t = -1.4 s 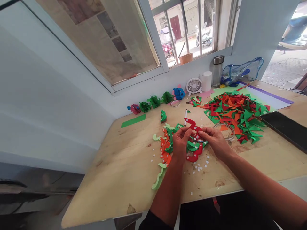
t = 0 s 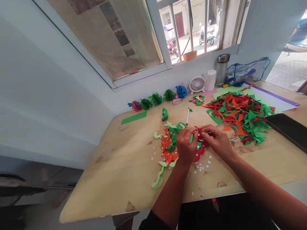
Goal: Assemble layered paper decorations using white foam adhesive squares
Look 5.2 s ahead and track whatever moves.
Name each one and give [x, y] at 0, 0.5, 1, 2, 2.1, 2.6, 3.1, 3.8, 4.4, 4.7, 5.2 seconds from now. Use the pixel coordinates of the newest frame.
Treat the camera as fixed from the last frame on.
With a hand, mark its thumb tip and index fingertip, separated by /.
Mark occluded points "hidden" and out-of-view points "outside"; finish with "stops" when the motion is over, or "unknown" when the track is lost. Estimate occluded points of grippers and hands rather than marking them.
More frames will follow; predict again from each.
left hand: [197, 133]/[198, 130] [198, 133]/[201, 131] [197, 133]/[200, 133] [197, 131]/[196, 135] [197, 131]/[196, 135] [195, 131]/[194, 133] [193, 130]/[194, 133] [197, 133]/[199, 135] stops

